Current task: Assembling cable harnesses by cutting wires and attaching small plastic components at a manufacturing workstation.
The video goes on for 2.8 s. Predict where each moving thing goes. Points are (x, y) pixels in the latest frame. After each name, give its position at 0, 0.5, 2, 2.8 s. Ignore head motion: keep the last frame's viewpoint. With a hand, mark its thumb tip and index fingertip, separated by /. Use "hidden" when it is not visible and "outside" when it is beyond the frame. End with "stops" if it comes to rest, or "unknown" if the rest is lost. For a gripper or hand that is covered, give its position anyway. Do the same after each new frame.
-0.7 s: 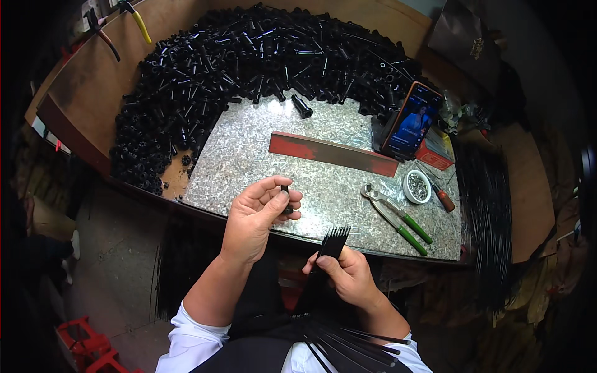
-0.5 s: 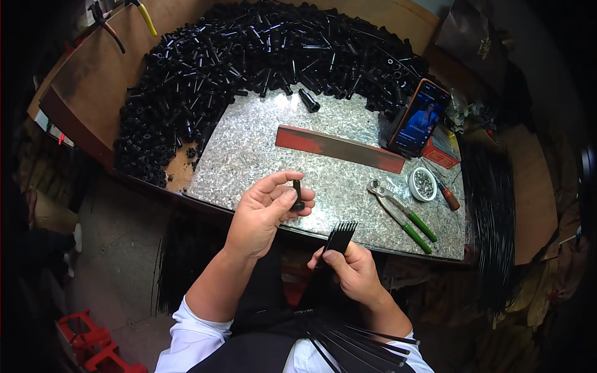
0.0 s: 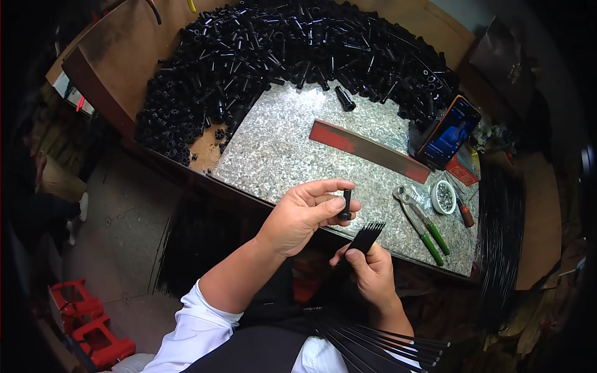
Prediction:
small black plastic tube fitting: (345, 205) (354, 210) (356, 222) (352, 220)
left hand: (340, 201)/(351, 184) (348, 208)/(360, 193) (348, 244)/(360, 221) (343, 242)/(356, 220)
right hand: (349, 249)/(342, 252) (347, 249)/(337, 248) (342, 257)/(335, 257) (339, 258)/(333, 253)

